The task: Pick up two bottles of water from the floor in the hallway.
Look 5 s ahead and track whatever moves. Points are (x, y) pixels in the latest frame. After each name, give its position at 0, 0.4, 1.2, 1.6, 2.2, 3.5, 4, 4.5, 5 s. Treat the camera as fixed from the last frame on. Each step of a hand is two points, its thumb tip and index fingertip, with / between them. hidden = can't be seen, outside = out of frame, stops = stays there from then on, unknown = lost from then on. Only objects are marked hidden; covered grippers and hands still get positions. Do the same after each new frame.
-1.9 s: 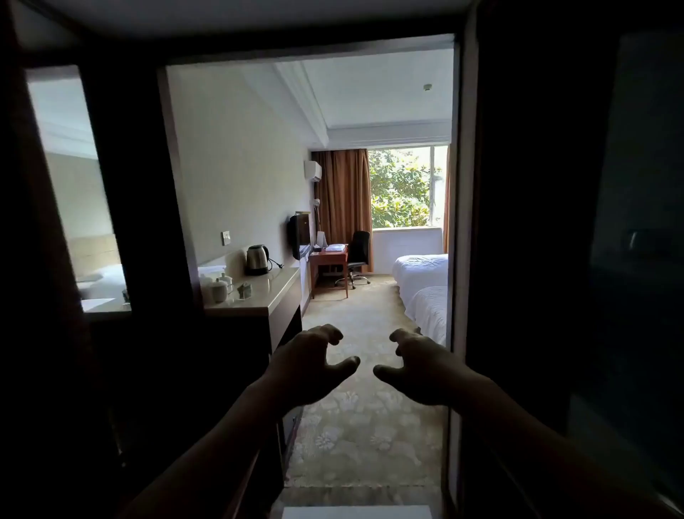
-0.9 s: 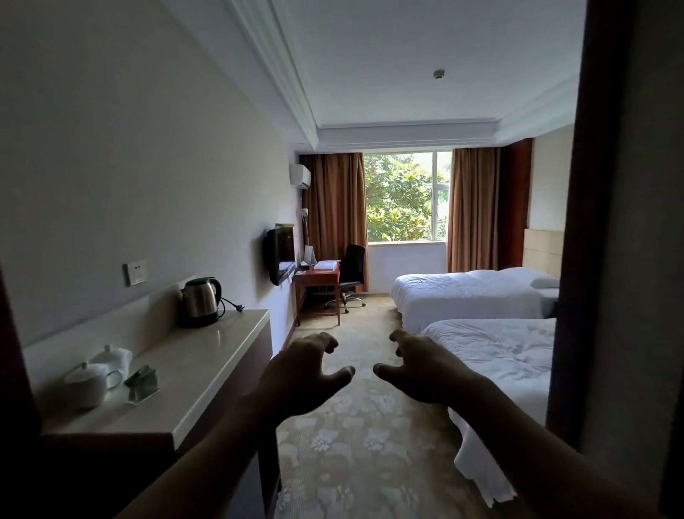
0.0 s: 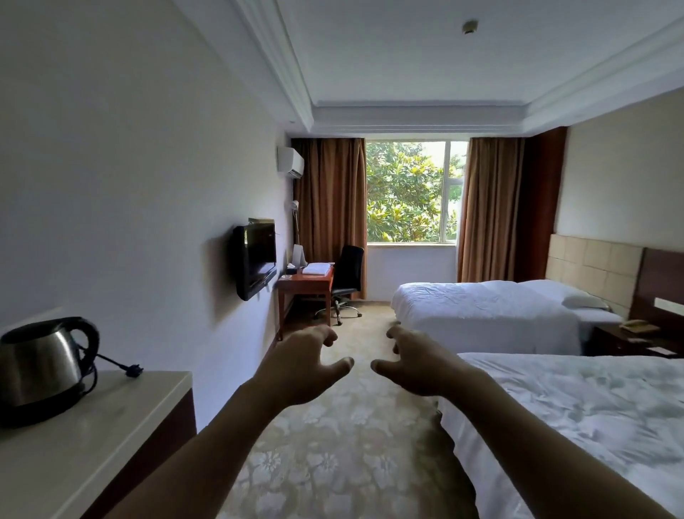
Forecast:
left hand: (356, 361)/(339, 337) (354, 283)/(346, 274) (372, 244)/(367, 240) (362, 242)/(358, 239) (322, 232)/(318, 231) (347, 260)/(352, 262) (377, 274)/(385, 274) (354, 326)/(367, 332) outside
right hand: (366, 363)/(385, 334) (362, 285)/(374, 274) (374, 247)/(380, 242) (365, 245)/(370, 241) (326, 235)/(329, 233) (340, 259)/(331, 256) (364, 269)/(354, 264) (328, 325)/(307, 328) outside

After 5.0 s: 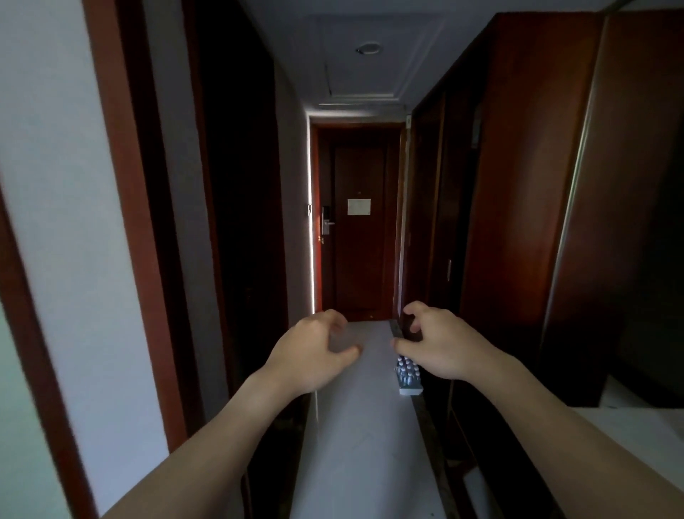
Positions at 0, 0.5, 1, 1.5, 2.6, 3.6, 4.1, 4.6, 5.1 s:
clear water bottle with white cap: hidden hidden hidden hidden (398, 288) (402, 380) (403, 345) (408, 260) (410, 217)
clear water bottle with white cap: hidden hidden hidden hidden (400, 288) (408, 383) (411, 349) (416, 259) (414, 214)
left hand: (362, 345)/(349, 322) (343, 258)/(339, 249) (361, 239)/(356, 234) (367, 235)/(364, 231) (395, 285)/(395, 284) (402, 380)/(405, 376) (405, 344)/(406, 342) (411, 261)/(412, 259) (415, 217)/(416, 214)
right hand: (388, 339)/(401, 304) (354, 258)/(365, 246) (367, 238)/(373, 232) (370, 230)/(374, 228) (404, 286)/(408, 287) (403, 382)/(409, 379) (404, 346)/(412, 349) (415, 264)/(419, 260) (417, 219)/(422, 216)

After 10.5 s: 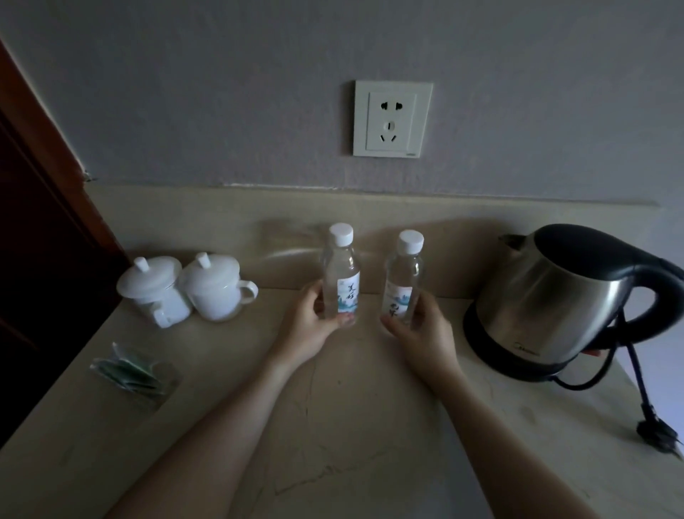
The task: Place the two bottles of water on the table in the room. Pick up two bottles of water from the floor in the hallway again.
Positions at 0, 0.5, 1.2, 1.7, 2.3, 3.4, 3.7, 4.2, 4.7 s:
clear water bottle with white cap: (341, 278) (352, 267) stops
clear water bottle with white cap: (402, 282) (390, 270) stops
left hand: (349, 320)/(338, 290) (353, 306)/(341, 277) (144, 385)/(123, 367) unknown
right hand: (383, 320)/(399, 302) (376, 307)/(388, 292) (183, 378)/(201, 358) unknown

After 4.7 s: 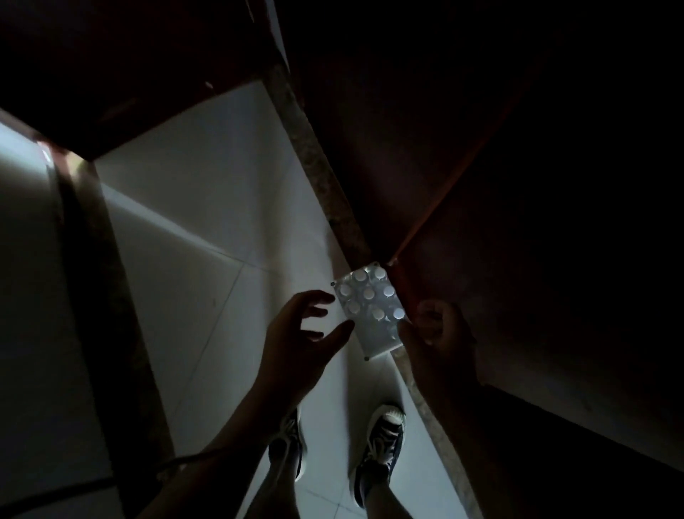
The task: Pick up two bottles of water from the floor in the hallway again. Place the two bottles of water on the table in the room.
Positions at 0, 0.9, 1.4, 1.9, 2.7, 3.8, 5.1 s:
clear water bottle with white cap: (356, 311) (355, 312) (343, 247) hidden hidden hidden hidden
clear water bottle with white cap: (377, 316) (373, 318) (385, 255) hidden hidden hidden hidden
left hand: (351, 325)/(334, 299) (363, 321)/(355, 302) (359, 267)/(347, 240) unknown
right hand: (397, 322)/(416, 304) (360, 315)/(374, 308) (356, 265)/(373, 261) unknown

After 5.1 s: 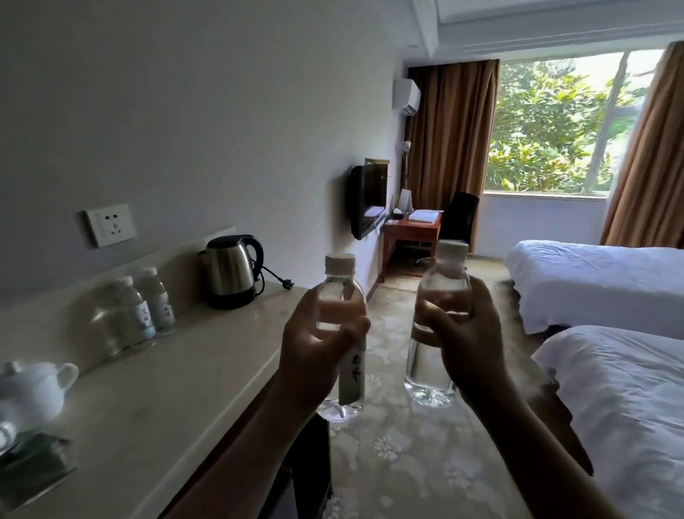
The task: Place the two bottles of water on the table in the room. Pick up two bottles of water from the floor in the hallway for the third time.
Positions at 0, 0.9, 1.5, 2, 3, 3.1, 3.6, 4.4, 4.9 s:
clear water bottle with white cap: (341, 338) (192, 280) (182, 315) (151, 321) (113, 318) (111, 320) (150, 285) hidden hidden
clear water bottle with white cap: (439, 324) (228, 271) (210, 305) (198, 304) (176, 293) (175, 292) hidden hidden hidden
left hand: (366, 320)/(352, 293) (206, 282)/(187, 270) (196, 327)/(169, 324) (176, 345)/(146, 345) (132, 341)/(108, 340) (136, 344)/(106, 345) (92, 374)/(72, 382) unknown
right hand: (416, 302)/(439, 276) (215, 274)/(218, 256) (198, 317)/(204, 292) (201, 328)/(205, 313) (179, 318)/(181, 303) (179, 319)/(182, 303) (120, 383)/(111, 367) unknown

